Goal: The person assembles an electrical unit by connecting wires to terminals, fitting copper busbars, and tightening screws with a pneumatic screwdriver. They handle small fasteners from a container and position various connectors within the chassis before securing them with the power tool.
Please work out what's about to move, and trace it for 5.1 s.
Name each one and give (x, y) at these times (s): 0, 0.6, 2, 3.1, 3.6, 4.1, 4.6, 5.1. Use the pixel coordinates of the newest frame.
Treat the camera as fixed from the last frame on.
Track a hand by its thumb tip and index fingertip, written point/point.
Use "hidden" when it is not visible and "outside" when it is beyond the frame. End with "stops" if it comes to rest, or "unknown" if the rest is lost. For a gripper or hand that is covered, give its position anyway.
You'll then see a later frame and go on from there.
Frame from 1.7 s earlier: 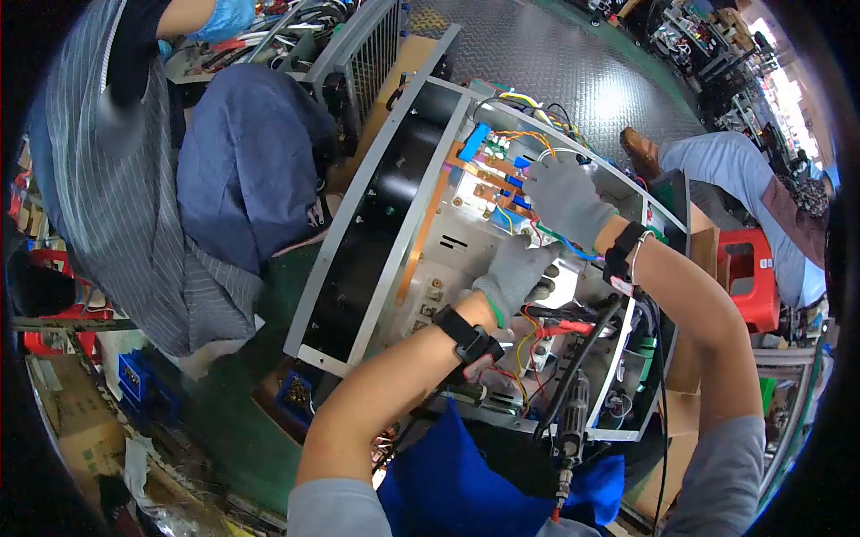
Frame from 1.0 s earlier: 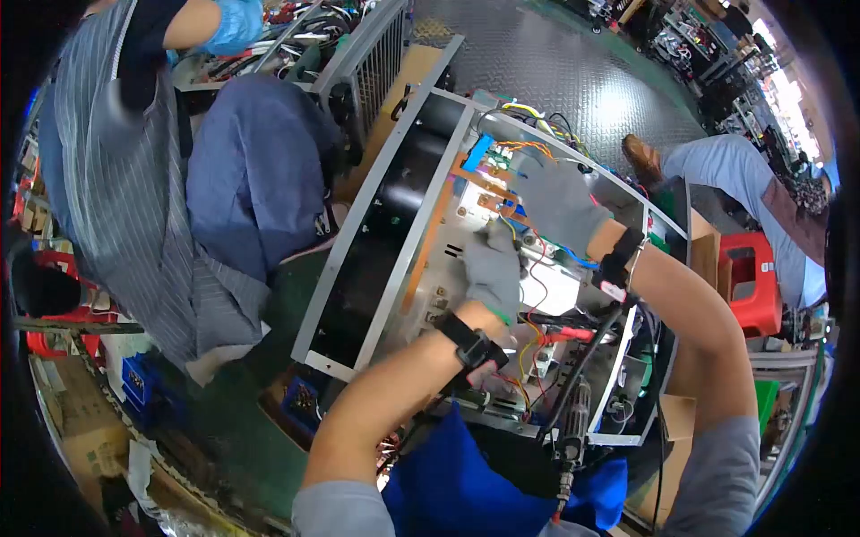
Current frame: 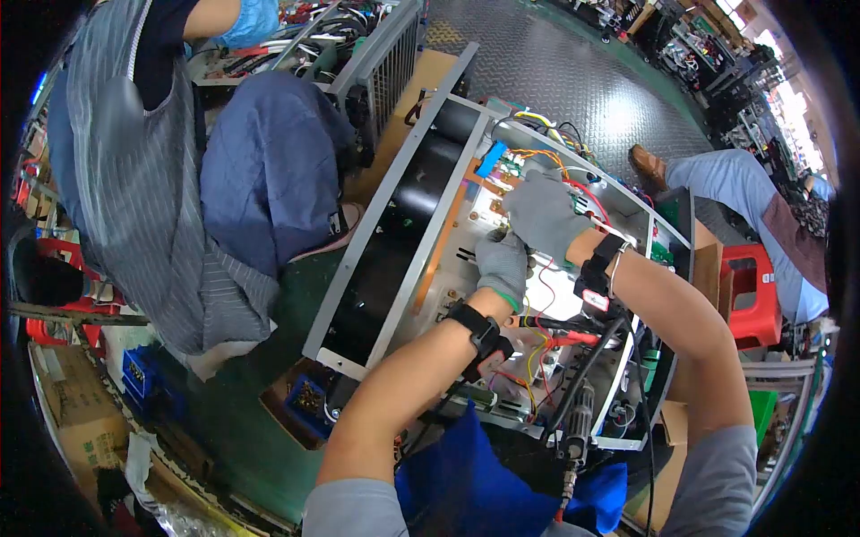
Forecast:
pneumatic screwdriver with orange hose: (578, 430) (578, 430) (585, 448) (587, 163) (581, 155) (612, 152) (615, 166) (608, 152)
left hand: (514, 225)/(523, 236) (512, 222)/(520, 233) (518, 225)/(522, 238) (513, 222)/(518, 231) (512, 221)/(517, 231) (519, 223)/(525, 237) (552, 255)/(526, 248) (566, 227)/(566, 239)
right hand: (519, 215)/(520, 211) (522, 212)/(518, 206) (576, 457)/(553, 448) (552, 163)/(560, 146) (541, 154)/(542, 145) (579, 143)/(572, 135) (581, 161)/(585, 150) (580, 150)/(581, 145)

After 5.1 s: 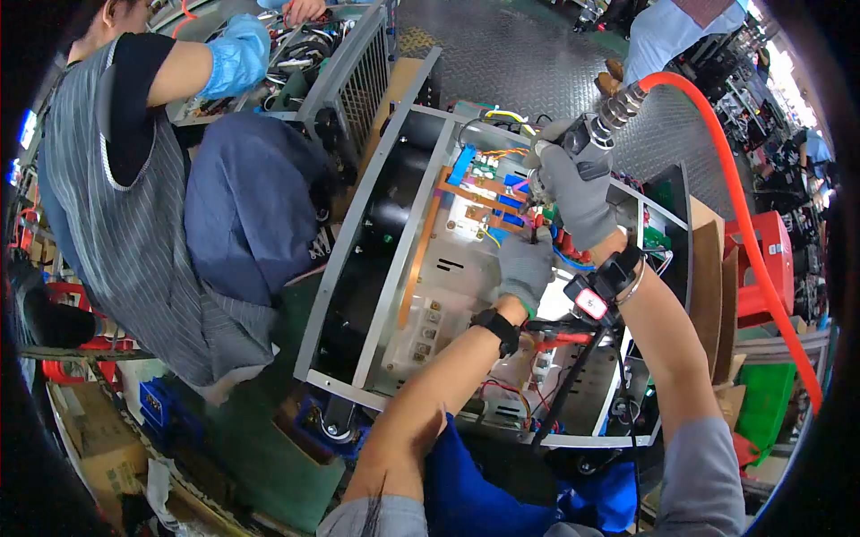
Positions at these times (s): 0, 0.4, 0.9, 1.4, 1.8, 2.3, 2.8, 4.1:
pneumatic screwdriver with orange hose: (575, 142) (568, 148) (665, 187) (573, 128) (550, 124) (546, 121) (549, 122) (630, 419)
left hand: (547, 226)/(549, 238) (548, 227)/(550, 241) (512, 191)/(504, 190) (505, 232)/(509, 204) (521, 207)/(497, 208) (509, 231)/(507, 199) (510, 230)/(508, 204) (511, 195)/(501, 187)
right hand: (541, 146)/(542, 141) (536, 152)/(535, 139) (635, 166)/(621, 152) (537, 127)/(541, 116) (513, 133)/(518, 124) (514, 127)/(514, 124) (513, 130)/(512, 118) (608, 421)/(625, 395)

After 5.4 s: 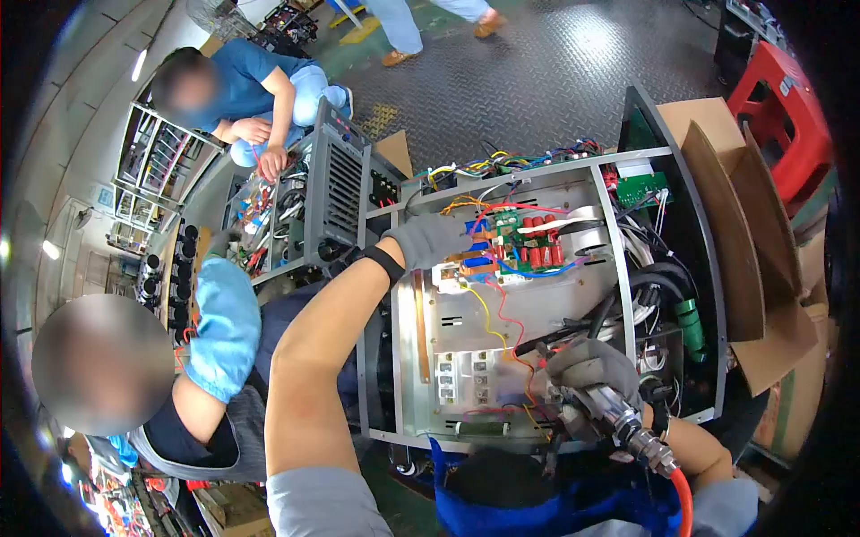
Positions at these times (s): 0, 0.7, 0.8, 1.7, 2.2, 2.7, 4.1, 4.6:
pneumatic screwdriver with orange hose: (605, 407) (610, 411) (610, 408) (570, 426) stops
left hand: (446, 250)/(457, 245) (458, 254)/(455, 245) (458, 254)/(455, 246) (449, 255)/(446, 251) (461, 250)/(461, 239) (455, 245)/(455, 236) (460, 242)/(440, 240) (460, 240)/(442, 249)
right hand: (557, 417)/(566, 386) (570, 412)/(580, 385) (569, 413)/(579, 384) (577, 363)/(535, 351) (465, 222)/(459, 216) (473, 226)/(477, 217) (529, 227)/(516, 206) (552, 239)/(540, 223)

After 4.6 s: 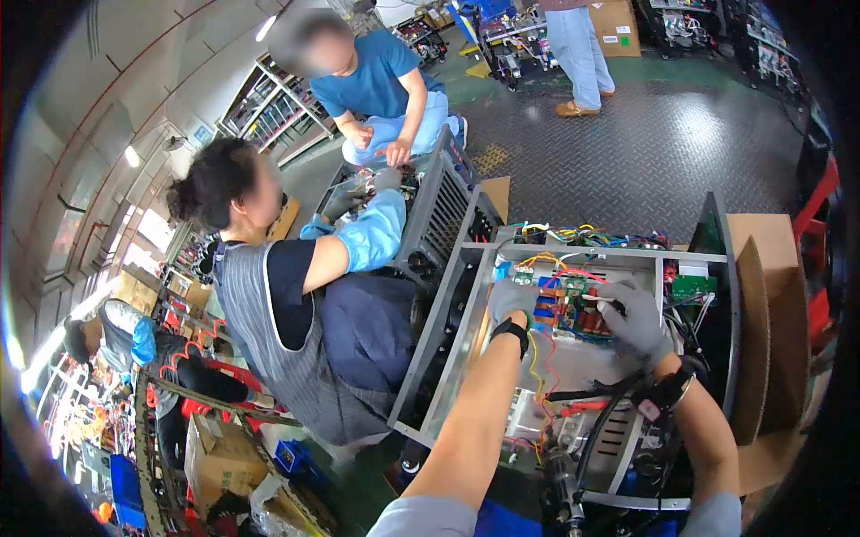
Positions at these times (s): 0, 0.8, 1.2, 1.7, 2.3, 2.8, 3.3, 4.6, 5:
left hand: (534, 289)/(516, 293) (534, 299)/(521, 291) (514, 313)/(515, 322) (464, 330)/(477, 338) (488, 310)/(497, 320) (496, 317)/(505, 323) (503, 321)/(513, 324) (548, 359)/(561, 338) (572, 313)/(569, 323)
right hand: (606, 309)/(601, 294) (605, 308)/(601, 296) (596, 272)/(594, 263) (572, 278)/(574, 273) (574, 272)/(575, 268) (512, 321)/(508, 307) (521, 323)/(515, 312) (742, 507)/(743, 505) (708, 524)/(707, 521)

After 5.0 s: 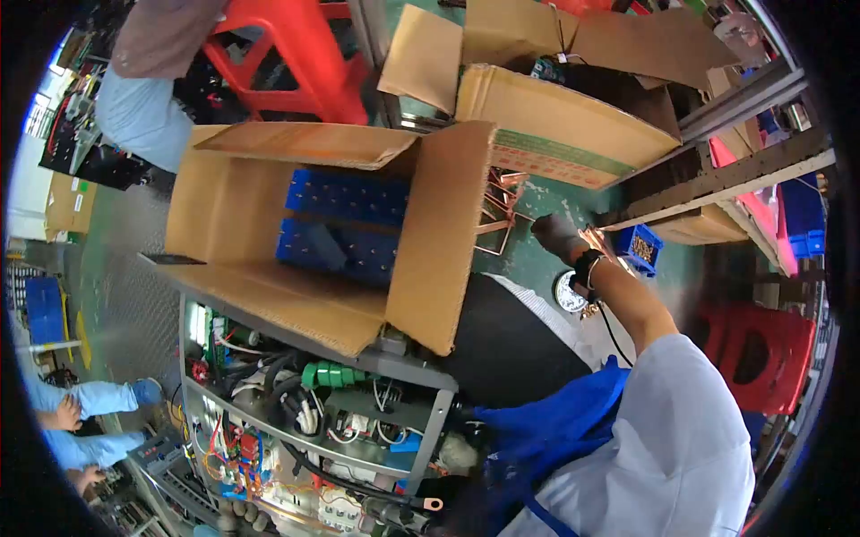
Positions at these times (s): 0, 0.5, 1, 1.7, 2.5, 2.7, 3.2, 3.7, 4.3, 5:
left hand: (225, 513)/(234, 513) (220, 477)/(243, 474) (251, 450)/(273, 446) (248, 486)/(265, 478) outside outside outside outside (237, 532)/(230, 526) (234, 488)/(232, 485)
right hand: (538, 233)/(533, 232) (504, 280)/(497, 267) (467, 293)/(460, 282) (590, 298)/(591, 288) outside outside outside/(212, 535) (242, 527)/(209, 503) (379, 514)/(368, 530) (342, 526)/(314, 527)

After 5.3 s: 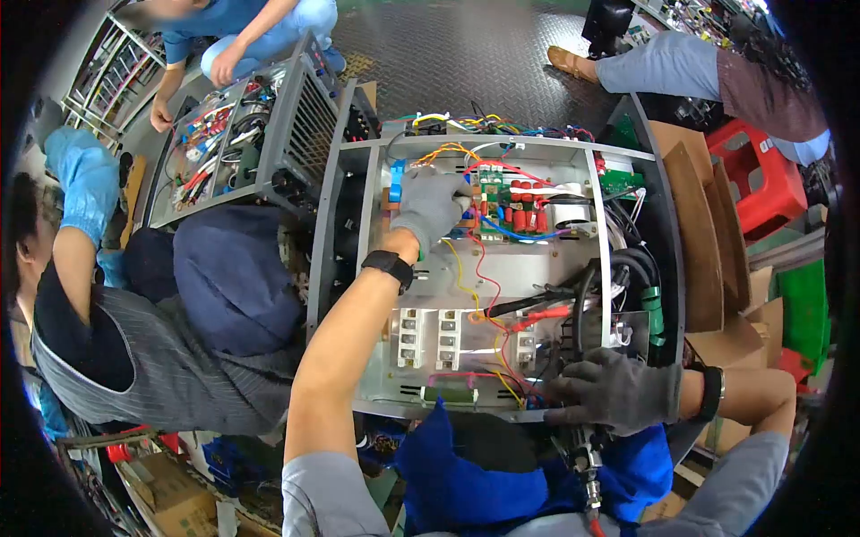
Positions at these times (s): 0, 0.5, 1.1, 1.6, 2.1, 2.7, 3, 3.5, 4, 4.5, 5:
pneumatic screwdriver with orange hose: (579, 427) (583, 425) (681, 263) (532, 124) (494, 139) (479, 129) (475, 132) (471, 130) (476, 128) (473, 128) (467, 134)
left hand: (465, 198)/(463, 194) (460, 206)/(463, 202) (458, 209)/(467, 200) (459, 207)/(460, 198) (456, 213)/(457, 198) (469, 214)/(451, 195) (469, 216)/(447, 191) (466, 221)/(443, 211) (493, 213)/(498, 230) (504, 217)/(505, 229) (503, 220)/(505, 242)
right hand: (592, 423)/(546, 417) (583, 433)/(543, 445) (670, 270)/(675, 186) (498, 123)/(494, 111) (453, 143)/(455, 138) (435, 145)/(438, 137) (434, 150)/(432, 141) (430, 149)/(428, 144) (432, 147)/(429, 141) (433, 147)/(430, 141) (431, 145)/(424, 134)

